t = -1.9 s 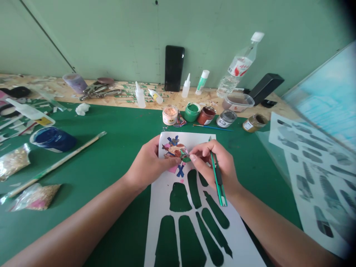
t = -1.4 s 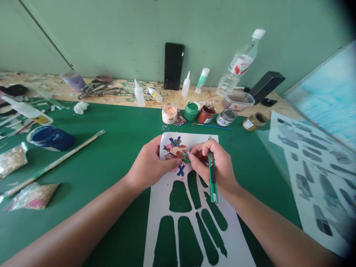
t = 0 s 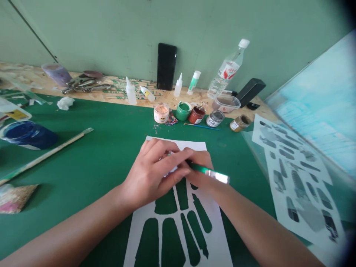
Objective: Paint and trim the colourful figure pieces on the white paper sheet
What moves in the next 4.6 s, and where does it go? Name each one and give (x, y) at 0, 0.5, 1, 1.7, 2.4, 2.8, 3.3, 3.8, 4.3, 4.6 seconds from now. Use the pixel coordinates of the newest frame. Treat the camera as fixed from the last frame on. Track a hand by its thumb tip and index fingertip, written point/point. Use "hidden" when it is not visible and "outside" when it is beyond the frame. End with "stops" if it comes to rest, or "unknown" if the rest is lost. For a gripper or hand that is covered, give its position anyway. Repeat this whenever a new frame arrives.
white paper sheet with cut-outs and a colourful figure: (176, 209) (176, 209) (176, 209) (175, 205) (193, 182) (191, 185) stops
green craft knife: (206, 171) (203, 199) (202, 199) (207, 151) (196, 155) (190, 157) (189, 158) (189, 159) stops
right hand: (175, 160)/(182, 167) (168, 173)/(178, 179) (176, 169)/(177, 177) (180, 152)/(182, 152) unknown

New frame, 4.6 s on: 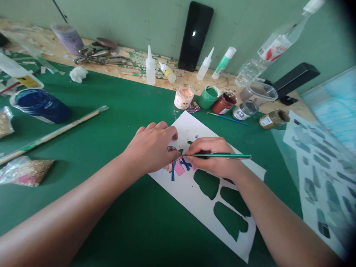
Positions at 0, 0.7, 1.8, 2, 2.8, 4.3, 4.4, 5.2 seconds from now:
white paper sheet with cut-outs and a colourful figure: (212, 182) (212, 184) (212, 188) (211, 187) (196, 167) stops
green craft knife: (218, 156) (219, 162) (213, 160) (218, 156) (235, 164) (212, 162) (212, 162) (213, 169)
left hand: (178, 152)/(173, 140) (177, 151)/(173, 140) (168, 168)/(170, 161) (163, 175)/(168, 167) (171, 158)/(182, 143) (175, 158)/(186, 135) stops
right hand: (188, 158)/(187, 160) (190, 160)/(191, 163) (187, 160)/(185, 163) (189, 153)/(189, 155) (211, 149)/(189, 151) (182, 165)/(182, 165) (182, 165)/(182, 165) (182, 166)/(186, 170)

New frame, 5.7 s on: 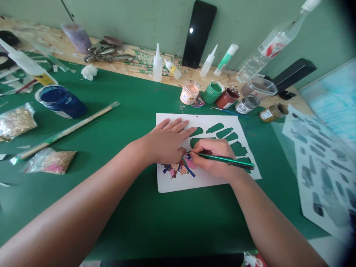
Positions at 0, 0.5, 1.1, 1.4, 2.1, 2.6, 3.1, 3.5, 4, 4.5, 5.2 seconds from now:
white paper sheet with cut-outs and a colourful figure: (204, 154) (204, 153) (205, 152) (204, 152) (209, 174) (204, 183) stops
green craft knife: (221, 159) (221, 161) (222, 163) (224, 162) (233, 180) (218, 141) (218, 143) (217, 144) (218, 147) (218, 148) (227, 138)
right hand: (192, 155)/(197, 160) (192, 155)/(197, 160) (192, 156)/(198, 161) (194, 154)/(198, 159) (204, 163)/(208, 166) (187, 143)/(190, 148) (187, 145)/(190, 150) (186, 146)/(190, 150) (186, 146)/(190, 152) (187, 148)/(191, 153) (195, 138)/(197, 143)

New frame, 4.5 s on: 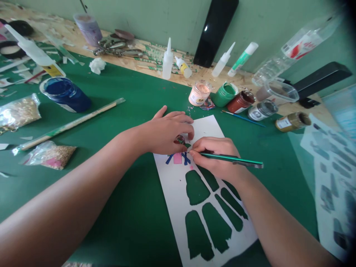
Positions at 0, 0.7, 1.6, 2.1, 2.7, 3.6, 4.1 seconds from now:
white paper sheet with cut-outs and a colourful figure: (208, 194) (207, 194) (171, 189) stops
green craft knife: (227, 158) (238, 148) (240, 143) (227, 140) (225, 141) (226, 149) (233, 147)
left hand: (186, 148)/(188, 142) (185, 147)/(188, 142) (185, 149)/(193, 153) (184, 140)/(197, 138) (185, 141)/(195, 142) (184, 141)/(196, 140) (181, 140)/(194, 136)
right hand: (191, 153)/(196, 160) (201, 144)/(204, 149) (199, 148)/(203, 147) (191, 143)/(193, 145) (190, 146)/(193, 146) (190, 148)/(195, 151) (199, 144)/(201, 145)

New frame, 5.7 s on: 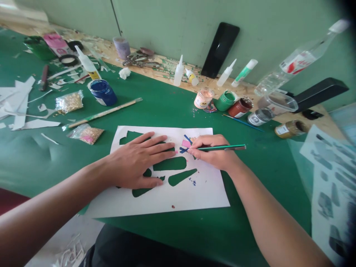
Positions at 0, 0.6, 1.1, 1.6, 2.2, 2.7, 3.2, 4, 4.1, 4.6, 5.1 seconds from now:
white paper sheet with cut-outs and a colourful figure: (166, 173) (165, 171) (165, 172) (166, 172) (166, 172) (165, 173) (162, 192) (164, 192) (158, 199) (197, 174) (213, 193)
green craft knife: (217, 148) (219, 148) (220, 149) (222, 151) (222, 151) (233, 151) (205, 156) (203, 157) (204, 156) (235, 137) (234, 160)
right hand: (189, 151)/(193, 154) (190, 152)/(192, 155) (191, 152)/(193, 156) (191, 153)/(195, 157) (192, 153)/(196, 157) (208, 133)/(199, 132) (188, 156)/(192, 144) (185, 161)/(191, 145) (186, 160)/(190, 141) (215, 128)/(228, 129) (208, 144)/(227, 144)

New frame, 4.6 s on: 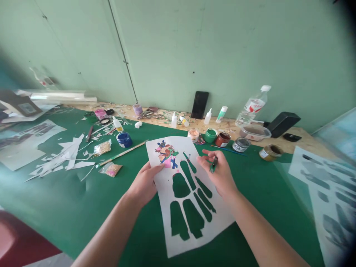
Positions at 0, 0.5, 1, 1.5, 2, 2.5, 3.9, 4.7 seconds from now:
white paper sheet with cut-outs and a colourful figure: (188, 194) (197, 206) (197, 195) (196, 188) (190, 187) (195, 188) (202, 193) (202, 192)
green craft knife: (213, 163) (208, 179) (211, 178) (211, 170) (210, 168) (224, 163) (208, 169) (208, 171)
left hand: (167, 164)/(168, 159) (178, 171)/(182, 166) (186, 159)/(191, 156) (190, 154)/(191, 150) (188, 154)/(186, 149) (178, 156)/(170, 140) (183, 168)/(182, 168) (184, 170)/(183, 168)
right hand: (197, 158)/(209, 157) (190, 169)/(203, 168) (196, 165)/(205, 165) (202, 158)/(206, 159) (202, 158)/(205, 159) (204, 152)/(202, 155) (190, 172)/(190, 173) (189, 174)/(190, 174)

